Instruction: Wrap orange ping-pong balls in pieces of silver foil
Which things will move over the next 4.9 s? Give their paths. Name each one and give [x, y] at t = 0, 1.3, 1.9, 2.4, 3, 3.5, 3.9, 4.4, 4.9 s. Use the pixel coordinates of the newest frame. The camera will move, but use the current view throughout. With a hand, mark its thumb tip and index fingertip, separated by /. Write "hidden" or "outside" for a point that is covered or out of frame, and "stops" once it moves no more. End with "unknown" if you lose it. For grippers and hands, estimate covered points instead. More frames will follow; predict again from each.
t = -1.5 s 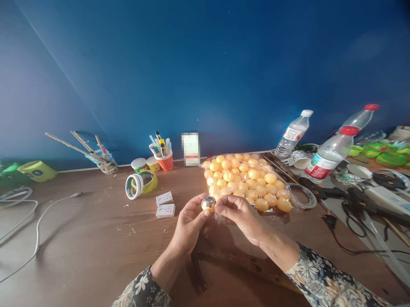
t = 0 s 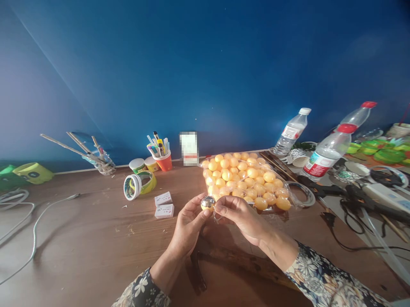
right hand: [215, 206]/[218, 211] [217, 208]/[220, 211] [216, 208]/[220, 212] [216, 209]/[220, 211] [215, 209]/[220, 212] [214, 207]/[219, 213] [214, 205]/[223, 211] [214, 203]/[216, 202] [209, 213]/[211, 203]

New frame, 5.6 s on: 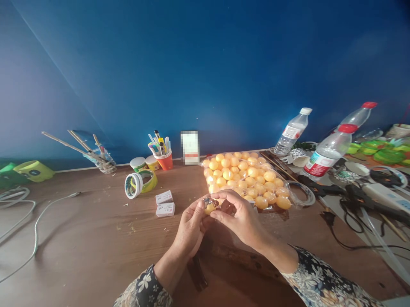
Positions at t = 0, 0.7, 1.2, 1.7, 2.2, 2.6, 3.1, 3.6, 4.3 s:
left hand: [204, 202]/[213, 198] [199, 198]/[207, 192] [204, 203]/[207, 192] [204, 202]/[208, 192] [208, 204]/[212, 195] stops
right hand: [213, 212]/[211, 200] [256, 213]/[250, 221] [249, 211]/[248, 219] [246, 207]/[244, 213] [242, 210]/[244, 211] [226, 206]/[227, 205] [226, 207]/[229, 206] [222, 203]/[225, 206] [222, 205]/[220, 206]

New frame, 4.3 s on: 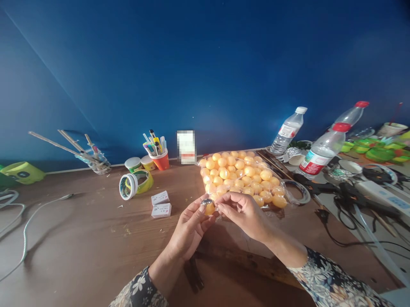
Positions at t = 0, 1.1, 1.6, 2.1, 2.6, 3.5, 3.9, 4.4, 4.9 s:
right hand: [218, 206]/[216, 207] [214, 208]/[216, 211] [214, 208]/[217, 211] [215, 209]/[217, 212] [215, 208]/[218, 212] [220, 203]/[222, 207] [234, 204]/[234, 209] [247, 215]/[244, 223] [247, 210]/[243, 218]

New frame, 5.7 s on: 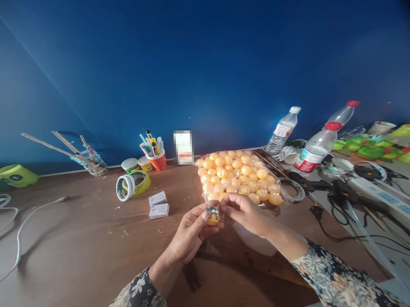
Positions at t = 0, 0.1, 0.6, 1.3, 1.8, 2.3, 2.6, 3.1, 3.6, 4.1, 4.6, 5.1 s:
orange ping-pong ball partly covered in silver: [212, 216] [213, 215] [212, 215] [213, 214] [206, 206] stops
left hand: [209, 212]/[216, 203] [209, 213]/[216, 203] [212, 215]/[215, 203] [216, 220]/[213, 200] [209, 213]/[204, 196] [204, 206]/[205, 195] [207, 208]/[207, 196] stops
right hand: [219, 208]/[223, 212] [216, 206]/[221, 210] [217, 206]/[219, 206] [218, 202]/[219, 203] [221, 200]/[221, 200] [217, 206]/[220, 208] [216, 208]/[219, 212] [215, 209]/[219, 214] [215, 210]/[220, 215] [215, 209]/[216, 210] [215, 211]/[221, 216] [215, 212]/[216, 209]

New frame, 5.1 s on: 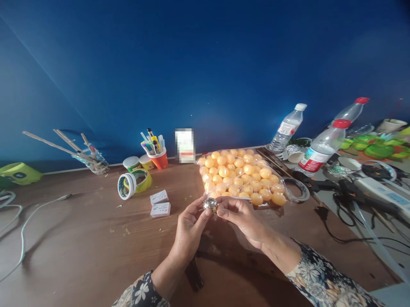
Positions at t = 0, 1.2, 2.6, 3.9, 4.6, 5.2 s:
right hand: [217, 212]/[218, 209] [217, 210]/[222, 209] [223, 203]/[221, 207] [216, 211]/[219, 212] stops

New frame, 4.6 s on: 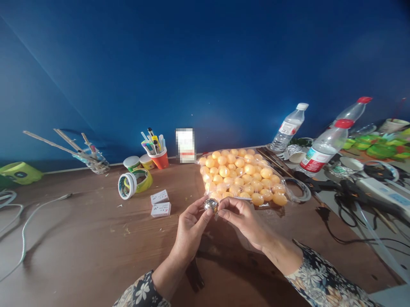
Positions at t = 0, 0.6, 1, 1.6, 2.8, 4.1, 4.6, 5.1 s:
right hand: [217, 210]/[221, 213] [218, 212]/[221, 213] [217, 212]/[222, 214] [218, 211]/[222, 213] [216, 208]/[216, 201] [254, 208]/[251, 218] [251, 208]/[245, 215] [250, 210]/[245, 216]

